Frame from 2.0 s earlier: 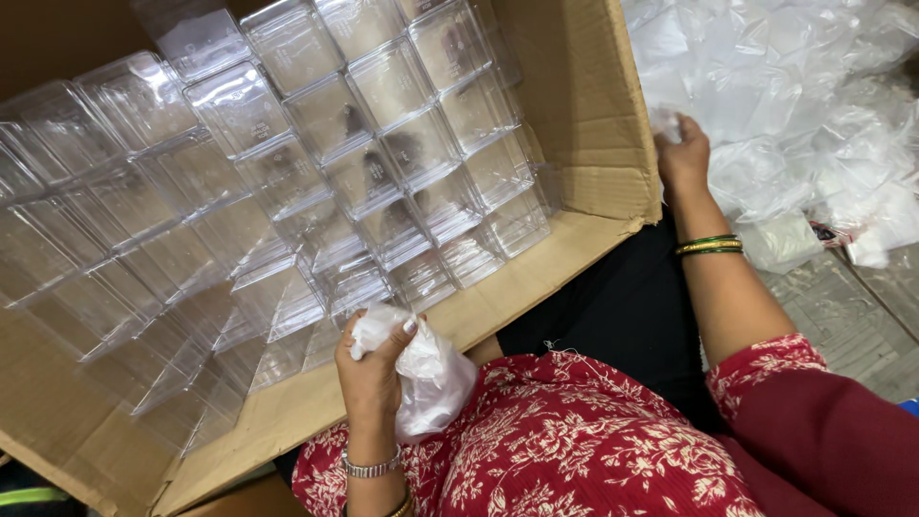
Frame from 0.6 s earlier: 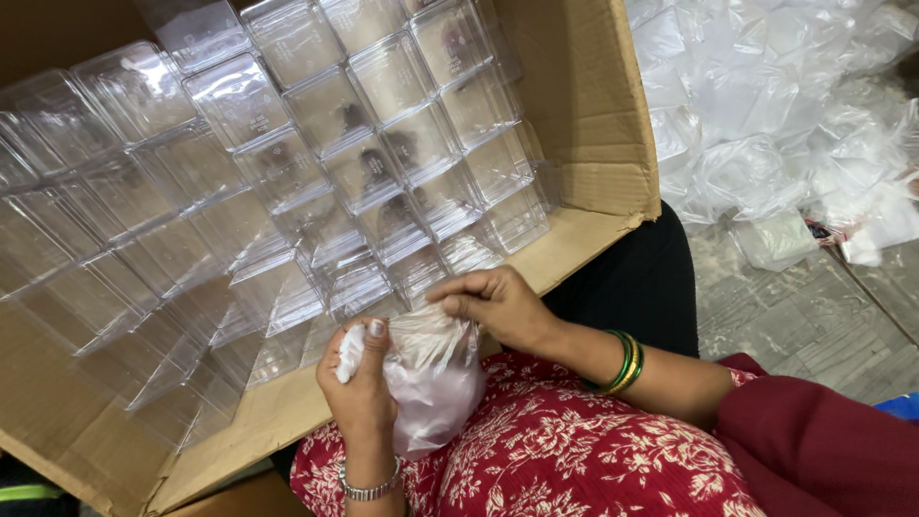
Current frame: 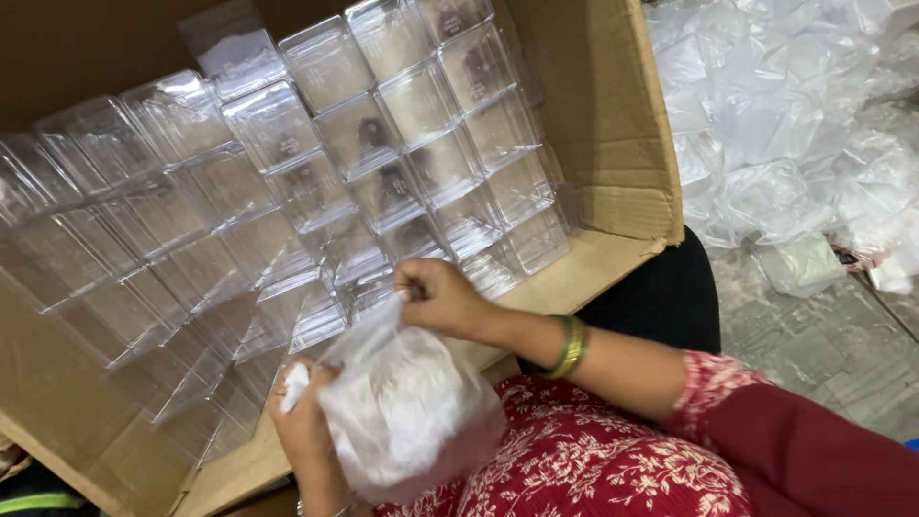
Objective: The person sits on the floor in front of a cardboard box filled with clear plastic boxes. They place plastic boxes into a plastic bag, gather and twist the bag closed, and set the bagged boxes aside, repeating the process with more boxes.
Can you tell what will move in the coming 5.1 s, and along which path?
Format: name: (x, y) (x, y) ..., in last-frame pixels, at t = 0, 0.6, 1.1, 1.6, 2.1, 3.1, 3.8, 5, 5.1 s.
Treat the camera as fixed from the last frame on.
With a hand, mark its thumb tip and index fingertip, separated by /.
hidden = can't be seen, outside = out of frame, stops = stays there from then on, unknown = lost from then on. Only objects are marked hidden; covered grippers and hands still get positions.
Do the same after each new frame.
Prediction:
bundle of white plastic bags: (388, 438) (364, 427) (367, 426) (402, 426) (414, 409) (355, 421) (356, 416) (448, 405) (447, 412)
thin translucent plastic bag: (402, 388) (403, 375) (409, 364) (427, 353) (599, 249) hidden hidden hidden hidden
left hand: (326, 368)/(322, 374) (375, 349)/(357, 330) (369, 327)/(363, 328) (379, 332)/(386, 328) (408, 329)/(400, 318) (305, 342)/(267, 337) (335, 346)/(314, 328) (432, 347)/(427, 342) (426, 344)/(422, 336)
right hand: (392, 317)/(399, 300) (406, 320)/(388, 306) (435, 312)/(403, 294) (449, 309)/(434, 293) (614, 211)/(598, 215) (545, 178)/(529, 169) (429, 283)/(411, 244) (467, 313)/(463, 304) (469, 312)/(457, 306)

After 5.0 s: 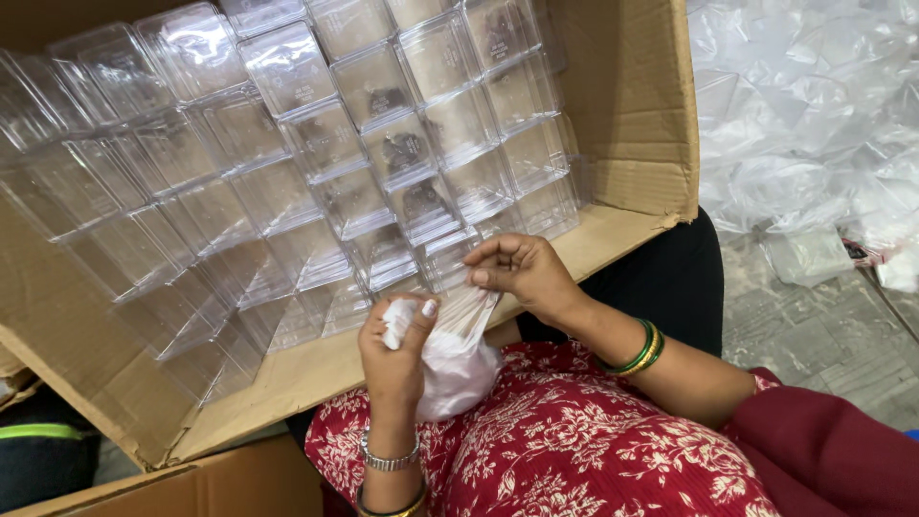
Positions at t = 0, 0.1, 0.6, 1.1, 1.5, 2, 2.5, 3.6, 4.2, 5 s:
bundle of white plastic bags: (448, 366) (447, 373) (456, 388) (441, 345) (439, 351) (439, 350) (440, 361) (437, 349) (465, 359) (449, 371)
thin translucent plastic bag: (467, 313) (465, 319) (476, 306) (441, 270) (437, 278) (435, 236) (471, 301) hidden hidden hidden
left hand: (436, 309)/(431, 305) (430, 306)/(427, 299) (424, 315)/(435, 328) (429, 267)/(414, 256) (416, 268)/(406, 258) (412, 269)/(414, 260) (410, 261)/(420, 263) (422, 295)/(417, 283) (440, 304)/(425, 290) (407, 314)/(416, 316)
right hand: (473, 279)/(469, 270) (474, 278)/(463, 272) (501, 237)/(494, 247) (468, 236)/(456, 219) (473, 244)/(456, 233) (479, 250)/(458, 240) (475, 247)/(454, 261) (770, 114)/(812, 87) (463, 306)/(453, 294) (468, 286)/(468, 293)

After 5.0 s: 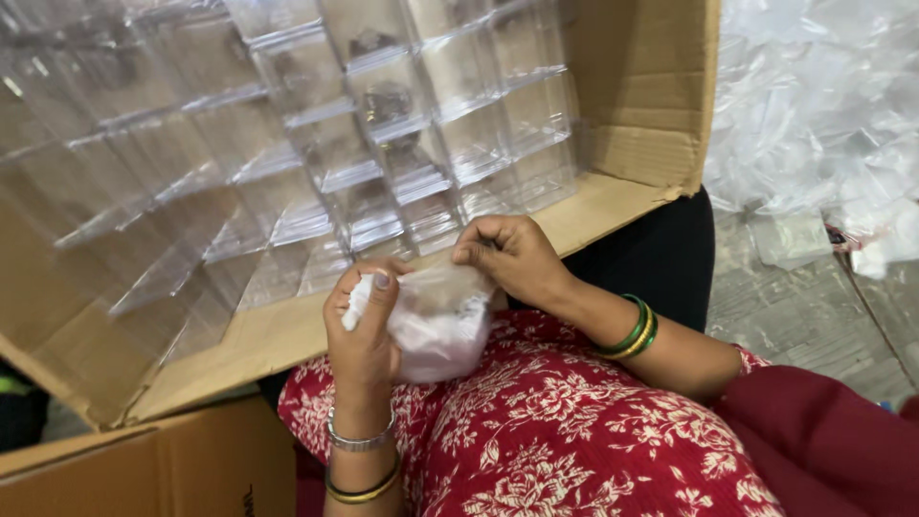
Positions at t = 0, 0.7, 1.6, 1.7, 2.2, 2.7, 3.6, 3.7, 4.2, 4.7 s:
bundle of white plastic bags: (431, 337) (340, 354) (340, 345) (341, 349) (351, 352) (342, 339) (295, 357) (305, 350) (333, 337) (335, 337)
thin translucent plastic bag: (442, 294) (357, 273) (358, 263) (360, 266) (362, 273) (364, 269) (363, 324) (376, 319) (397, 299) (385, 306)
clear plastic box: hidden hidden hidden hidden hidden (331, 242) (414, 228) (424, 220) (428, 191) (417, 218)
left hand: (389, 276)/(399, 278) (303, 270)/(277, 257) (304, 262)/(291, 265) (303, 262)/(293, 270) (304, 261)/(300, 272) (300, 242)/(300, 243) (379, 253)/(380, 214) (396, 254)/(401, 214) (410, 233)/(405, 197) (410, 239)/(417, 216)
right hand: (455, 251)/(454, 258) (342, 241)/(319, 218) (353, 245)/(334, 222) (352, 245)/(333, 220) (359, 254)/(345, 219) (346, 248)/(330, 212) (409, 206)/(379, 176) (428, 194)/(397, 164) (464, 148)/(453, 132) (436, 232)/(436, 188)

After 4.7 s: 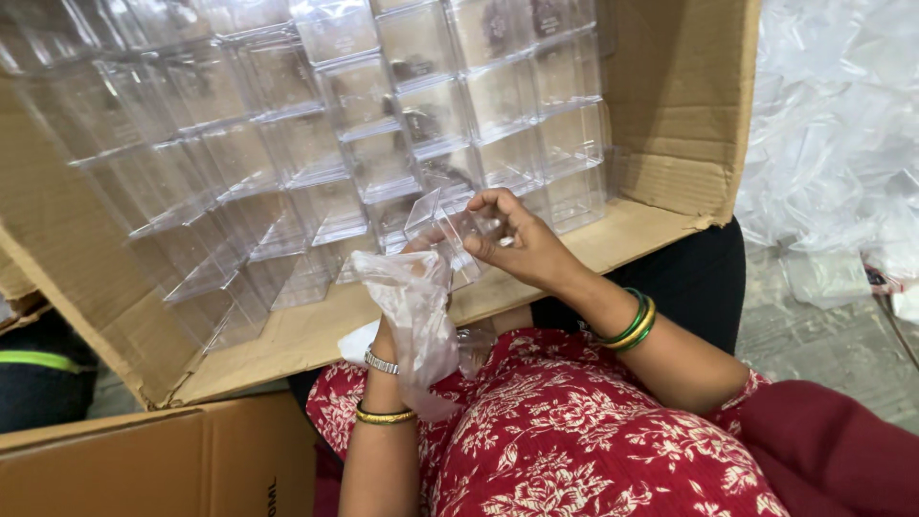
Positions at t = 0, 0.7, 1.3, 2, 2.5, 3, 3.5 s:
bundle of white plastic bags: (365, 342) (359, 342) (365, 345) (421, 341) (417, 340) (408, 347) (437, 344)
thin translucent plastic bag: (414, 316) (412, 318) (423, 317) (387, 265) (399, 223) (404, 285) (484, 255)
clear plastic box: (448, 234) (448, 228) (450, 239) (463, 232) (488, 239) (487, 237) hidden
left hand: (442, 253)/(450, 231) (443, 261)/(448, 248) (443, 261)/(454, 242) (437, 249)/(434, 228) (449, 258)/(435, 230) (459, 269)/(456, 248) (444, 253)/(441, 239)
right hand: (469, 247)/(471, 206) (468, 273)/(479, 177) (481, 277)/(482, 180) (464, 282)/(458, 192) (492, 220)/(478, 221) (506, 311)/(469, 316) (523, 213)/(516, 201)

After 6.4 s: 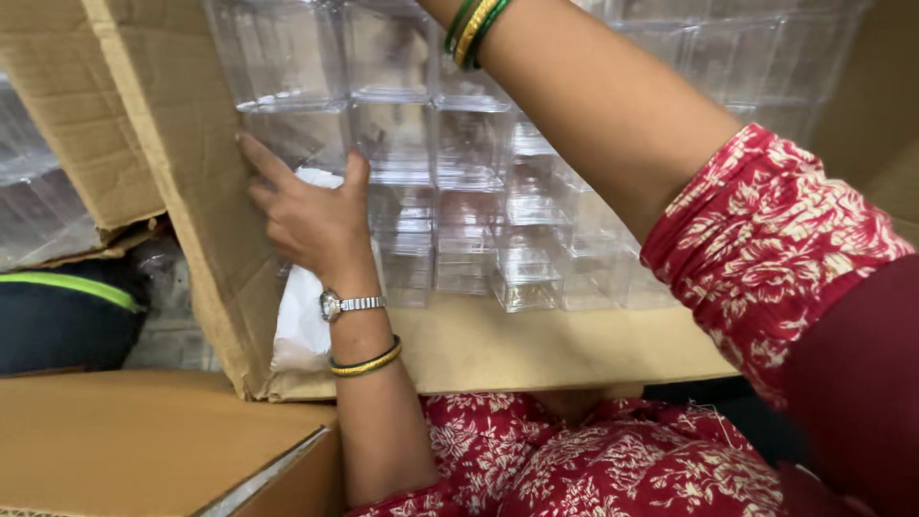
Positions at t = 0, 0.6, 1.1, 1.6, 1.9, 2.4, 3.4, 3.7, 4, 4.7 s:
bundle of white plastic bags: (304, 294) (312, 303) (396, 298) (413, 310) (483, 310) (623, 374) (612, 381) (602, 378) (627, 407) (568, 325)
thin translucent plastic bag: hidden hidden hidden hidden hidden hidden (652, 337) (649, 335) (662, 341) (590, 247)
left hand: (356, 158)/(234, 135) (355, 171)/(246, 165) (518, 263)/(491, 179) (519, 325)/(537, 220) (536, 285)/(547, 231) (592, 287)/(603, 266) (615, 313)/(596, 309) (610, 306)/(606, 297) (606, 309)/(614, 319) (561, 198)/(557, 195)

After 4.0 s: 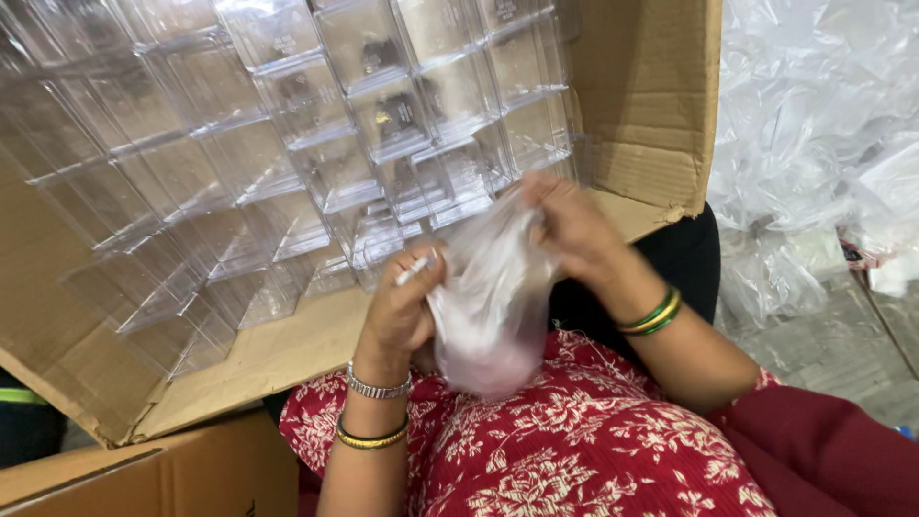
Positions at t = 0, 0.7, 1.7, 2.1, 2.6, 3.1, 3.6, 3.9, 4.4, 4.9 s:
bundle of white plastic bags: (481, 342) (454, 285) (418, 332) (376, 398) (415, 345) (438, 327) (443, 334) (443, 337) (446, 341) (450, 345)
thin translucent plastic bag: (495, 273) (450, 208) (814, 124) (841, 89) hidden hidden hidden hidden hidden hidden
clear plastic box: hidden hidden (438, 246) (438, 246) (432, 253) (471, 196) (447, 241) (444, 241) (454, 261) (459, 270)
left hand: (435, 261)/(449, 267) (403, 172)/(401, 171) (408, 273)/(388, 242) (357, 308)/(356, 301) (385, 251)/(379, 243) (413, 231)/(432, 220) (392, 252)/(421, 223) (411, 254)/(424, 226) (414, 259)/(433, 228) (427, 260)/(439, 235)
right hand: (527, 176)/(516, 195) (484, 159)/(470, 139) (892, 92)/(869, 77) (872, 66)/(904, 54) (423, 302)/(423, 222) (501, 193)/(500, 144) (474, 281)/(461, 204) (463, 280)/(475, 159) (478, 300)/(447, 215) (485, 302)/(463, 219)

